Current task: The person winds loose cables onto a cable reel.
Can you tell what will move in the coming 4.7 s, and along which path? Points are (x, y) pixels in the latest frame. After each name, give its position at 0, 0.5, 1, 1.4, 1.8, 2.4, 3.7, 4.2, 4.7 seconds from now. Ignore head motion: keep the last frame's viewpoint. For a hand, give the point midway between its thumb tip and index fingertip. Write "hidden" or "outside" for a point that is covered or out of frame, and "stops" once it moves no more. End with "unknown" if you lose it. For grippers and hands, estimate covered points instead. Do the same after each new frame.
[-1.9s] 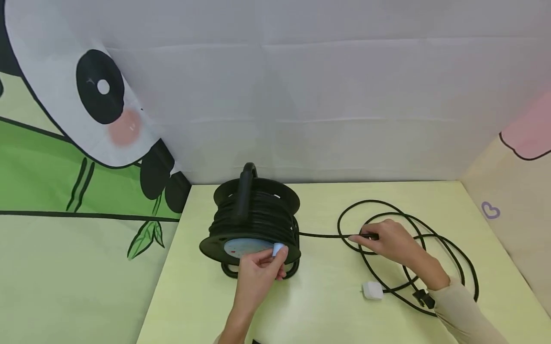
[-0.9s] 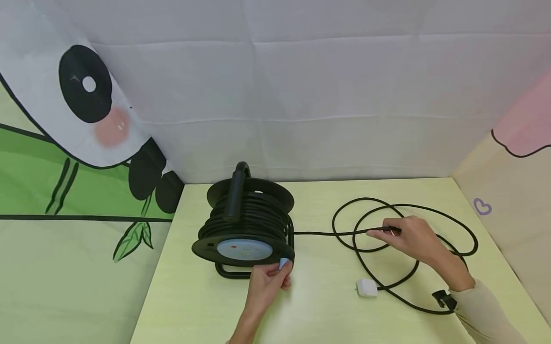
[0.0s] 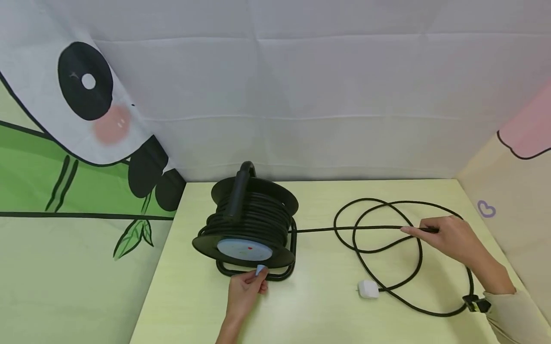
black cable reel: (247, 223) (246, 221) (246, 222) (245, 221) (245, 222) (248, 222) (253, 229) stops
black cable with white plug: (405, 228) (412, 236) (414, 236) (413, 248) (408, 256) (402, 260) (382, 262) (375, 259) (381, 257)
left hand: (260, 270) (241, 266) (244, 267) (240, 267) (226, 262) (200, 250) (236, 253) (260, 257) (289, 266)
right hand: (408, 236) (422, 243) (424, 245) (421, 254) (409, 262) (391, 265) (367, 267) (356, 263) (358, 262)

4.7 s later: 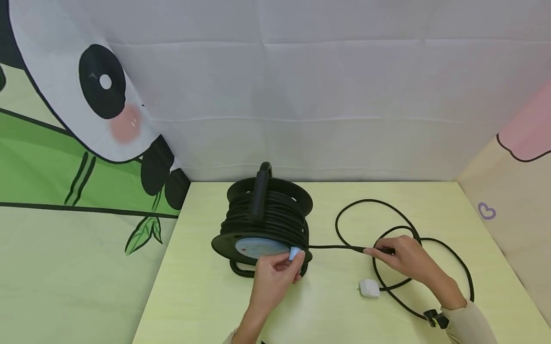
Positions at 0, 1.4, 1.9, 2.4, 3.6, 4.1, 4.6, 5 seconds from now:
black cable with white plug: (386, 250) (401, 240) (402, 247) (403, 247) (410, 239) (403, 243) (396, 244) (394, 245)
left hand: (296, 258) (268, 270) (247, 269) (220, 259) (237, 242) (255, 245) (277, 251) (301, 261)
right hand: (363, 255) (381, 246) (384, 255) (386, 252) (407, 245) (393, 249) (381, 251) (380, 251)

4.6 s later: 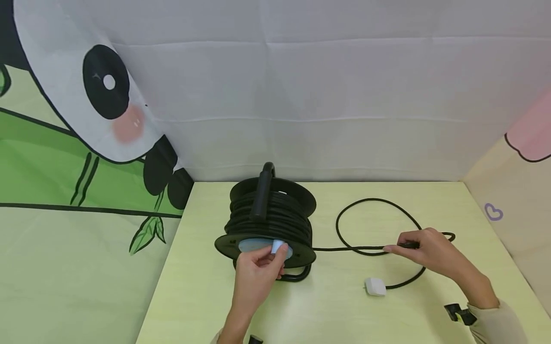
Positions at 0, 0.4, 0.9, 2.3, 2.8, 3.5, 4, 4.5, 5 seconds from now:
black cable with white plug: (401, 246) (400, 246) (403, 246) (398, 234) (401, 225) (403, 222) (408, 219) (411, 215) (402, 218)
left hand: (280, 251) (305, 262) (301, 273) (249, 269) (238, 264) (223, 253) (226, 245) (244, 243) (263, 246)
right hand: (386, 252) (384, 253) (389, 251) (375, 241) (377, 233) (379, 231) (383, 227) (386, 222) (374, 225)

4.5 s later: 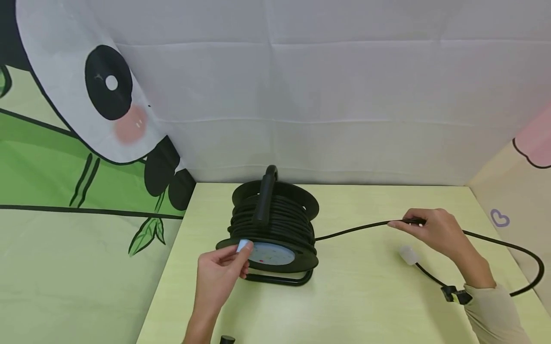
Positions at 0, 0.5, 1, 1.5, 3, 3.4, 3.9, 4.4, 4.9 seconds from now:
black cable with white plug: (413, 222) (404, 225) (396, 225) (391, 225) (406, 231) (406, 231) (405, 233) (388, 235) (375, 237)
left hand: (244, 247) (263, 250) (276, 253) (298, 262) (275, 276) (264, 276) (247, 271) (233, 265) (222, 257)
right hand: (388, 228) (375, 231) (367, 231) (364, 231) (383, 236) (385, 237) (387, 239) (386, 241) (390, 245)

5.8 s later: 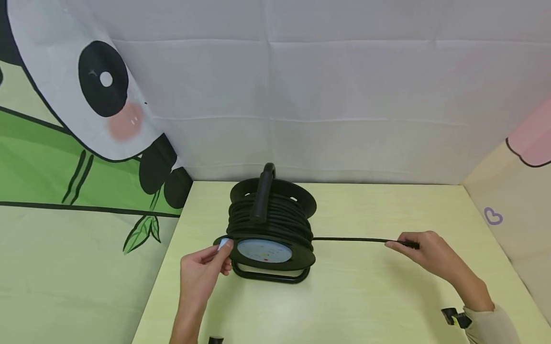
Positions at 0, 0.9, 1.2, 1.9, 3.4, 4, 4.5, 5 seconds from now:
black cable with white plug: (368, 240) (362, 248) (356, 251) (351, 260) (337, 262) (326, 264) (322, 259) (318, 258)
left hand: (224, 245) (243, 247) (251, 249) (273, 254) (305, 270) (306, 275) (305, 277) (301, 277)
right hand: (386, 249) (370, 263) (362, 266) (356, 270) (335, 259) (326, 260) (325, 256) (322, 257)

